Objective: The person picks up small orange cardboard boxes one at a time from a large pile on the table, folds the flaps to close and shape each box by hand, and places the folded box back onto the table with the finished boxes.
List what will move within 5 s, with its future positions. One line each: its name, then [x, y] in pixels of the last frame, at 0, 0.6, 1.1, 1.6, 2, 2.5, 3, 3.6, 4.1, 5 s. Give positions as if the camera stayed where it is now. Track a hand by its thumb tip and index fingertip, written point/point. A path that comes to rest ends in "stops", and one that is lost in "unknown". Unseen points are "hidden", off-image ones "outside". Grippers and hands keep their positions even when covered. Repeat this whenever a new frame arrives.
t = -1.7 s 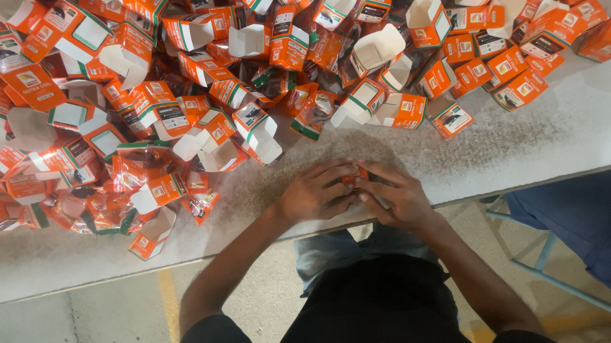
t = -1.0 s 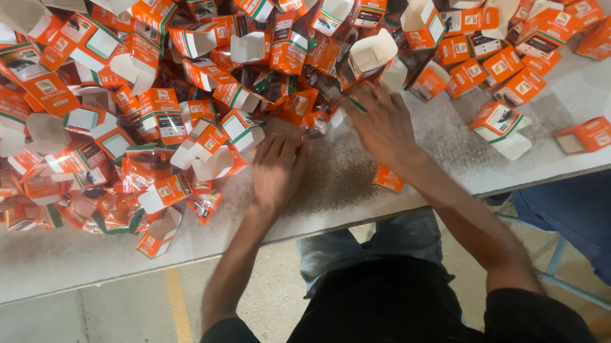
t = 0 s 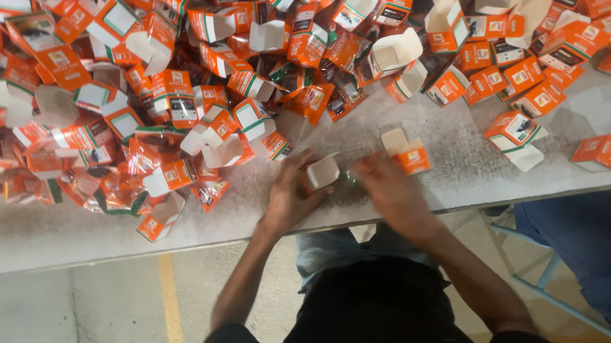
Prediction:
small orange box: [323, 172] [334, 175] [349, 172] [344, 179] [347, 174] [344, 172] [344, 177] [343, 175] [386, 196] [531, 131]
small orange box: [409, 155] [409, 155] [409, 155] [409, 155] [409, 155] [409, 155] [409, 155] [409, 155] [409, 155] [314, 169]
left hand: [330, 189]/[311, 152] [348, 192]/[333, 158] [348, 193]/[336, 151] [344, 199]/[342, 158] [355, 195]/[341, 159] [343, 191]/[330, 168] [339, 192]/[333, 187] [341, 193]/[339, 183] [362, 164]/[368, 136] [328, 187]/[324, 173]
right hand: [368, 183]/[356, 164] [371, 175]/[387, 164] [366, 186]/[381, 180] [346, 207]/[354, 173] [348, 198]/[349, 173] [348, 194]/[352, 162] [349, 190]/[346, 183] [348, 189]/[347, 178] [391, 215]/[392, 204] [330, 123]/[323, 106]

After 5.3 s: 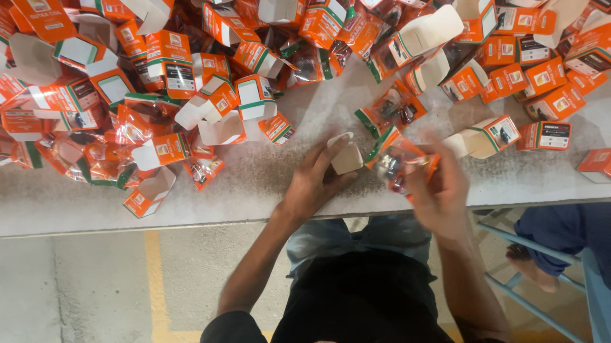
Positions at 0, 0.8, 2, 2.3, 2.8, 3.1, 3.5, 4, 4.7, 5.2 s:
small orange box: [346, 156] [351, 169] [351, 161] [350, 155] [357, 154] [359, 154] [358, 160] [358, 160] [364, 172] [515, 140]
orange plastic packet: [401, 162] [355, 170] [356, 156] [356, 152] hidden hidden hidden hidden hidden hidden
left hand: [353, 177]/[345, 139] [359, 186]/[358, 139] [358, 173]/[346, 139] [355, 168]/[337, 141] [352, 176]/[353, 151] [353, 172]/[355, 156] [352, 184]/[352, 168] [350, 181]/[349, 173] [361, 196]/[360, 184] [390, 135]/[392, 112]
right hand: [411, 168]/[423, 138] [359, 171]/[364, 153] [360, 166]/[360, 161] [360, 164]/[363, 142] [363, 177]/[358, 155] [366, 171]/[368, 165] [369, 179]/[364, 159] [366, 177]/[360, 165] [367, 189]/[367, 183] [422, 178]/[451, 145]

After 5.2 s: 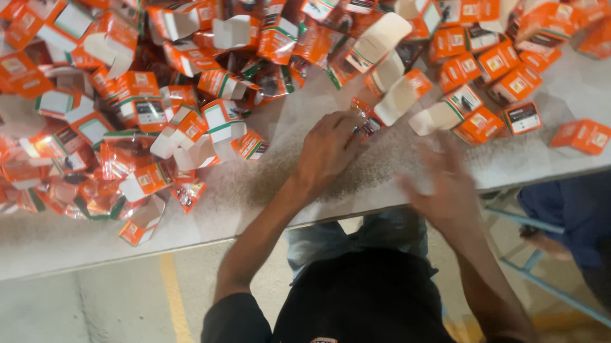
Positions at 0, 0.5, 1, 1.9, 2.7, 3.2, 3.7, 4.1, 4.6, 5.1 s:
small orange box: [403, 95] [421, 81] [325, 170] [310, 178] [322, 175] [324, 175] [329, 174] [327, 172] [332, 179] [330, 176]
orange plastic packet: [364, 119] [412, 194] [399, 199] [323, 175] [330, 176] hidden hidden hidden hidden hidden
left hand: [365, 135]/[364, 113] [415, 111]/[445, 99] [331, 164]/[320, 159] [335, 193]/[315, 163] [339, 190]/[323, 166] [326, 187]/[309, 162] [325, 192]/[332, 172] [329, 190]/[328, 171] [326, 190]/[324, 177] [333, 188]/[331, 179]
right hand: [401, 174]/[422, 138] [409, 187]/[406, 177] [405, 187]/[400, 187] [318, 189]/[333, 162] [344, 186]/[350, 163] [341, 187]/[338, 169] [339, 188]/[337, 172] [340, 189]/[334, 174] [347, 186]/[351, 184] [342, 184]/[339, 175]

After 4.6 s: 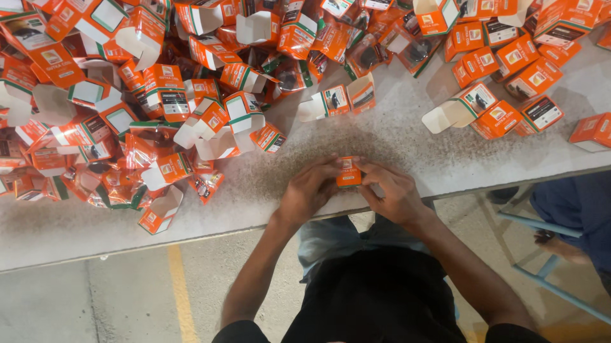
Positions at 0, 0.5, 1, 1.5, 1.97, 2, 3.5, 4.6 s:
small orange box: [348, 171] [347, 169] [347, 168] [346, 170] [355, 171] [362, 169] [464, 116] [464, 116]
small orange box: [361, 93] [361, 93] [361, 93] [361, 93] [361, 93] [361, 93] [345, 164] [347, 166]
orange plastic packet: [413, 48] [413, 48] [413, 48] [413, 48] [413, 48] [413, 48] [383, 167] hidden
left hand: [340, 186]/[338, 172] [347, 184]/[345, 175] [343, 186]/[346, 175] [336, 196]/[340, 188] [324, 174]/[331, 154] [320, 165]/[324, 143] [368, 191]/[343, 139] [365, 192]/[361, 151]
right hand: [361, 183]/[365, 180] [356, 180]/[353, 170] [356, 183]/[354, 176] [357, 188]/[353, 178] [363, 189]/[364, 178] [366, 187]/[368, 178] [384, 171]/[397, 144] [362, 184]/[359, 163]

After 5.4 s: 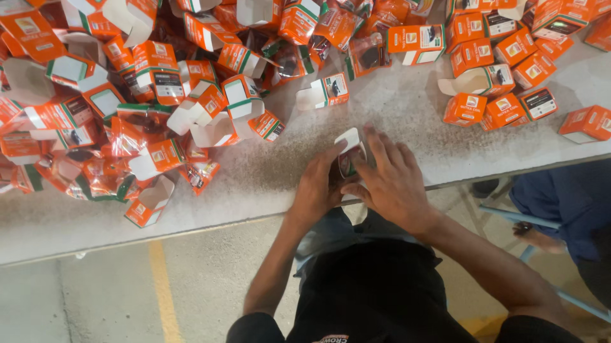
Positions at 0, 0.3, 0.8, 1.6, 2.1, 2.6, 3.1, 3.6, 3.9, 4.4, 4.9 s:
small orange box: [349, 158] [350, 161] [348, 157] [349, 163] [347, 159] [363, 169] [473, 124] [489, 114] stops
small orange box: [327, 91] [327, 91] [327, 91] [327, 91] [327, 91] [327, 91] [327, 94] [311, 138] [318, 156] [349, 155] [354, 159]
orange plastic packet: [367, 55] [367, 55] [367, 55] [367, 55] [367, 55] [367, 55] [367, 55] [367, 55] [352, 95] [384, 161] [357, 169]
left hand: [353, 181]/[340, 146] [346, 177]/[333, 158] [341, 180]/[344, 152] [348, 183]/[345, 170] [343, 175]/[340, 167] [337, 143]/[316, 115] [335, 107]/[319, 76] [323, 154]/[308, 152] [332, 168]/[324, 160] [362, 174]/[349, 130] [363, 179]/[356, 129]
right hand: [344, 189]/[355, 152] [346, 188]/[352, 154] [356, 180]/[351, 156] [363, 176]/[355, 163] [353, 169]/[352, 162] [365, 183]/[366, 174] [476, 139]/[486, 132] [394, 97]/[394, 74] [358, 104]/[347, 80] [386, 170]/[406, 153] [361, 183]/[362, 159]

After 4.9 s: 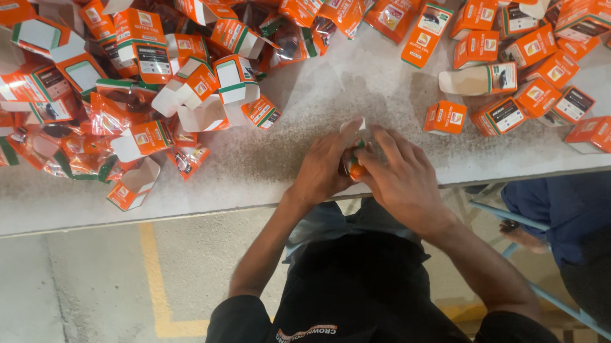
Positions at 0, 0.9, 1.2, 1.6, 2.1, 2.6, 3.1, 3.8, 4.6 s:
small orange box: [445, 117] [445, 117] [445, 117] [445, 117] [445, 117] [445, 117] [445, 117] [445, 117] [509, 92]
small orange box: [498, 116] [498, 116] [498, 116] [498, 116] [498, 116] [498, 116] [498, 116] [498, 116] [549, 107]
small orange box: [353, 152] [348, 149] [350, 146] [353, 150] [351, 159] [348, 159] [349, 156] [394, 169] hidden
small orange box: [483, 80] [483, 80] [483, 80] [483, 80] [483, 80] [483, 80] [483, 80] [483, 80] [489, 68]
orange plastic packet: [356, 166] [350, 152] hidden hidden hidden hidden hidden hidden hidden
left hand: [361, 172]/[357, 120] [347, 168]/[335, 139] [347, 170]/[343, 140] [349, 174]/[350, 146] [347, 179]/[349, 164] [343, 175]/[342, 168] [340, 172]/[341, 165] [344, 168]/[360, 155] [503, 132]/[505, 59]
right hand: [358, 177]/[361, 152] [341, 182]/[352, 146] [354, 172]/[358, 144] [361, 168]/[356, 153] [362, 171]/[358, 158] [359, 170]/[355, 159] [356, 173]/[353, 164] [391, 186]/[386, 176] [530, 93]/[543, 64]

